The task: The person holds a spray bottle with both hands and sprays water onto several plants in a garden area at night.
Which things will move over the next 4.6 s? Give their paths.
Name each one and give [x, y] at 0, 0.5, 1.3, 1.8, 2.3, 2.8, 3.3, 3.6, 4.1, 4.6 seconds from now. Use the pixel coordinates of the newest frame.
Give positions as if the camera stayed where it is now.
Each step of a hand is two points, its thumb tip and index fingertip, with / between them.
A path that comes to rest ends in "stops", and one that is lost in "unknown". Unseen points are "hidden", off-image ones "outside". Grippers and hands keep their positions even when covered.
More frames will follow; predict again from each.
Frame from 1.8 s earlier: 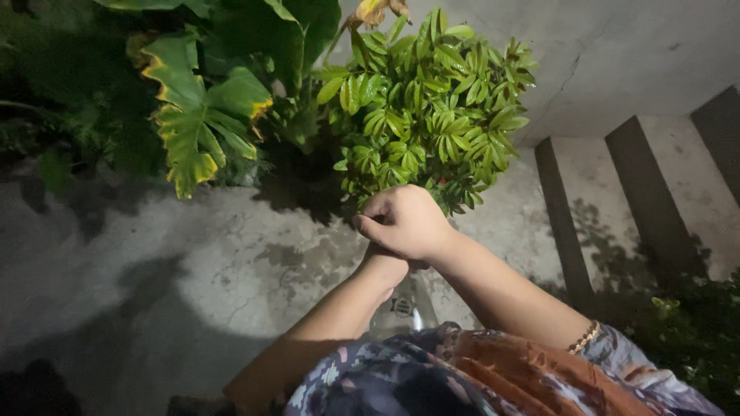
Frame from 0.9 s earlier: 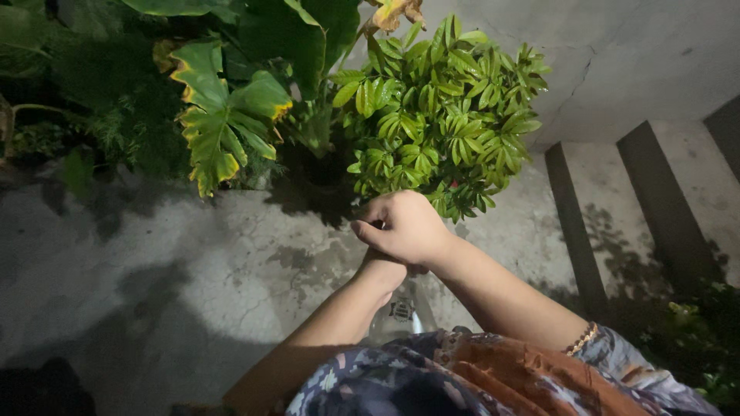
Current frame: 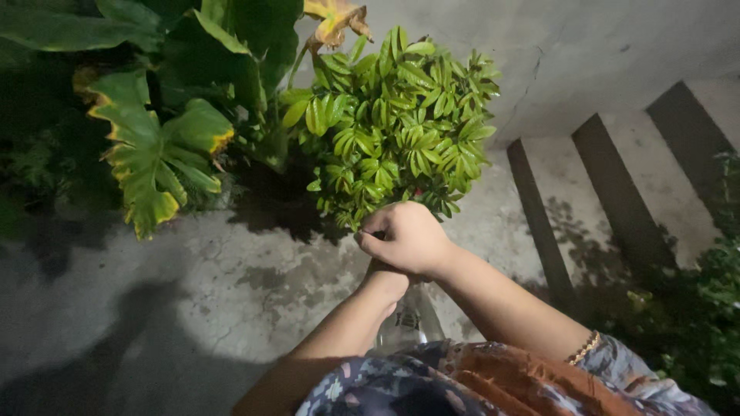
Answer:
clear plastic spray bottle: [409, 314] [457, 228] [504, 177] [522, 171] [527, 171] [529, 169] [508, 153] [474, 144] [429, 134] [400, 133]
left hand: [405, 236]/[417, 227] [456, 165]/[463, 164] [486, 124]/[486, 117] [502, 119]/[507, 114] [510, 117]/[511, 112] [521, 120]/[521, 116] [502, 100]/[508, 95] [447, 89]/[465, 84] [407, 87]/[420, 81] [382, 84]/[396, 79]
right hand: [364, 241]/[371, 239] [425, 155]/[425, 151] [482, 102]/[483, 106] [504, 97]/[505, 101] [509, 97]/[509, 103] [513, 96]/[511, 101] [493, 75]/[493, 78] [458, 59]/[459, 62] [400, 46]/[404, 51] [364, 47]/[369, 50]

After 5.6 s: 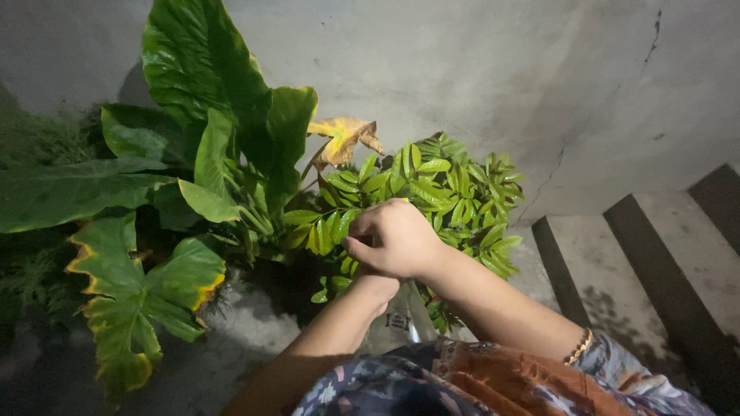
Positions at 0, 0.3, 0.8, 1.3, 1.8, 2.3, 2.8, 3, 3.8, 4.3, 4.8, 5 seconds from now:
clear plastic spray bottle: [399, 315] [404, 312] [424, 312] [461, 323] [495, 336] [519, 352] [554, 364] [558, 368] [554, 387] [551, 398] [547, 409] [544, 411]
left hand: [394, 237]/[408, 225] [399, 237]/[409, 227] [421, 231]/[436, 221] [449, 239]/[465, 230] [496, 251]/[504, 241] [492, 262]/[505, 251] [535, 277]/[538, 264] [535, 276]/[540, 262] [524, 295]/[528, 280] [518, 304]/[525, 290] [509, 318]/[514, 304] [504, 319]/[515, 308]
right hand: [350, 246]/[360, 242] [357, 242]/[365, 236] [383, 239]/[389, 236] [428, 246]/[433, 245] [463, 258]/[468, 256] [491, 276]/[494, 274] [526, 290]/[525, 286] [528, 293]/[529, 291] [524, 317]/[525, 316] [519, 327]/[518, 323] [507, 334]/[507, 331] [503, 337]/[505, 334]

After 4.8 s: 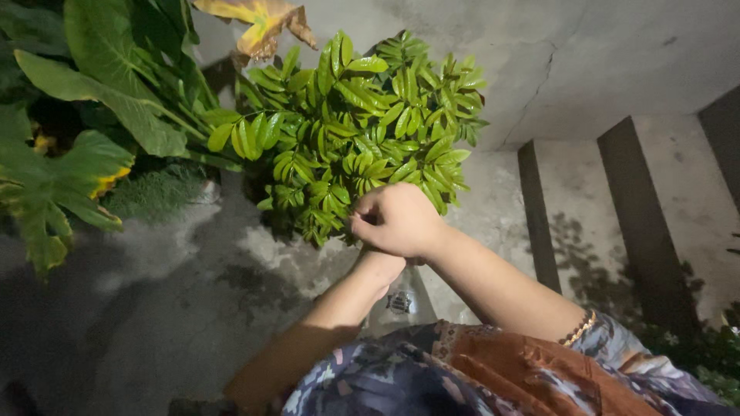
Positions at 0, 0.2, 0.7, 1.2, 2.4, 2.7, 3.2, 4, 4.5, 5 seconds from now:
clear plastic spray bottle: [402, 298] [400, 300] [400, 301] [407, 305] [204, 397] outside outside [215, 414] [323, 379] [438, 350]
left hand: [397, 219]/[411, 208] [393, 220]/[412, 212] [401, 221]/[417, 213] [415, 221]/[431, 214] [238, 290]/[262, 289] [220, 314]/[234, 329] [207, 327]/[229, 317] [245, 303]/[276, 292] [355, 274]/[374, 264] [455, 254]/[466, 244]
right hand: [354, 224]/[362, 223] [351, 227]/[361, 226] [356, 224]/[363, 222] [366, 221]/[377, 220] [100, 336]/[127, 324] [80, 353]/[108, 340] [73, 366]/[102, 352] [100, 368]/[125, 352] [249, 317]/[265, 305] [388, 278]/[400, 266]

